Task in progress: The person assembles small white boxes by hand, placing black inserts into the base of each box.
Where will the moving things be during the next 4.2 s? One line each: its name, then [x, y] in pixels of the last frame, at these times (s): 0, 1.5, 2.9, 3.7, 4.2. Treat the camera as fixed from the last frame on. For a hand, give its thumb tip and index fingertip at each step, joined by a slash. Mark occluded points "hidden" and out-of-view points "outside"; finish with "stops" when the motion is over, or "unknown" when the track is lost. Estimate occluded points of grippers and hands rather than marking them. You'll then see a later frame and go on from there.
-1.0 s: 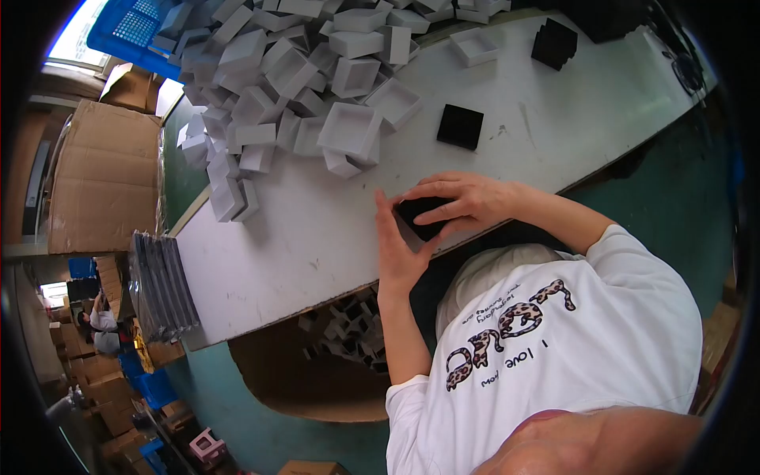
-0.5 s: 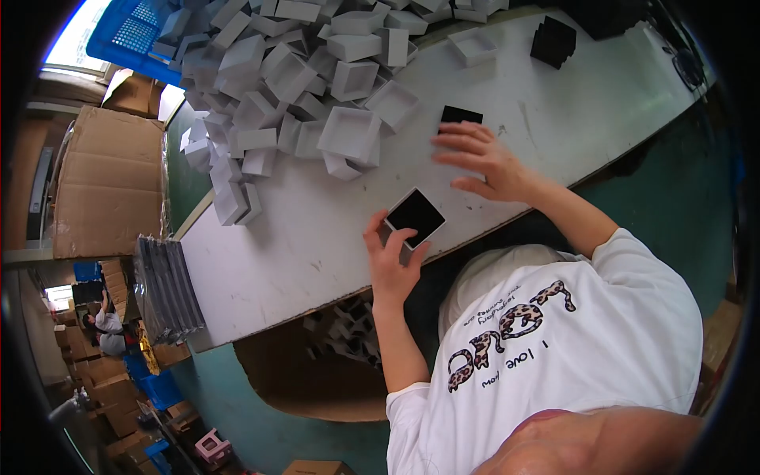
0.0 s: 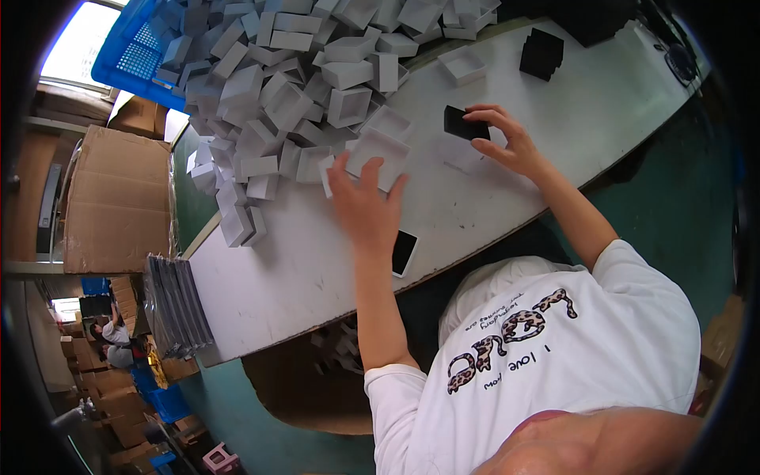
small white box: [378, 158] [470, 190] stops
small white box: [389, 125] [425, 129] [486, 153] stops
small white box: [462, 64] [462, 64] [481, 94] [509, 114] [509, 114]
small white box: hidden hidden [356, 72] [352, 66] [483, 102]
black square insert: [465, 122] [473, 188] stops
black square insert: hidden [508, 80] [486, 153] stops
black square insert: hidden hidden [518, 68] [509, 113] [509, 113]
black square insert: hidden hidden [542, 53] [537, 53] [527, 54]
left hand: [402, 179]/[376, 154] [429, 153]/[419, 148] [473, 127]/[452, 86] [386, 80]/[370, 73] [488, 128]/[475, 118]
right hand: [472, 149]/[466, 122] [498, 108]/[486, 84] [505, 105]/[491, 83] [521, 58]/[529, 33] [524, 75]/[521, 49]

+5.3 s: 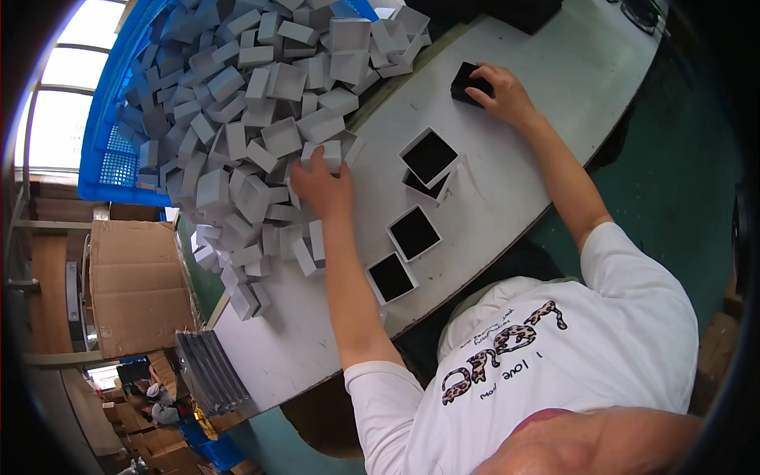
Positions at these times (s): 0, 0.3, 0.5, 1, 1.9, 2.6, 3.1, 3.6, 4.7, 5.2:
small white box: [322, 156] [339, 166] [350, 184] [394, 197] [423, 109] hidden hidden hidden hidden hidden
small white box: [318, 240] [318, 240] [318, 240] [318, 240] [318, 240] [318, 240] [325, 246] [397, 261] hidden hidden
small white box: [306, 258] [306, 258] [306, 258] [306, 258] [306, 258] [306, 258] [306, 258] [306, 258] [308, 254] [377, 273]
black square insert: [471, 82] [461, 113] [458, 117] [428, 147] hidden hidden hidden hidden hidden hidden
black square insert: hidden hidden hidden [476, 87] [476, 87] [476, 87] [472, 91] [394, 249] hidden hidden
black square insert: hidden hidden hidden hidden hidden hidden hidden [448, 135] [454, 126] [373, 265]
left hand: [345, 162]/[318, 146] [316, 179]/[337, 170] [328, 208]/[358, 185] [368, 226]/[399, 197] [423, 262]/[402, 241] [352, 422]/[347, 431] [318, 261]/[321, 250] [414, 275]/[375, 245] [321, 274]/[326, 258] [394, 276]/[371, 263]
right hand: [471, 88]/[474, 73] [460, 88]/[461, 74] [459, 116]/[457, 97] [442, 174]/[420, 139] [434, 143]/[419, 102] [401, 393]/[372, 386] [477, 105]/[461, 80] [421, 264]/[397, 256] [455, 132]/[451, 112] [401, 271]/[375, 262]

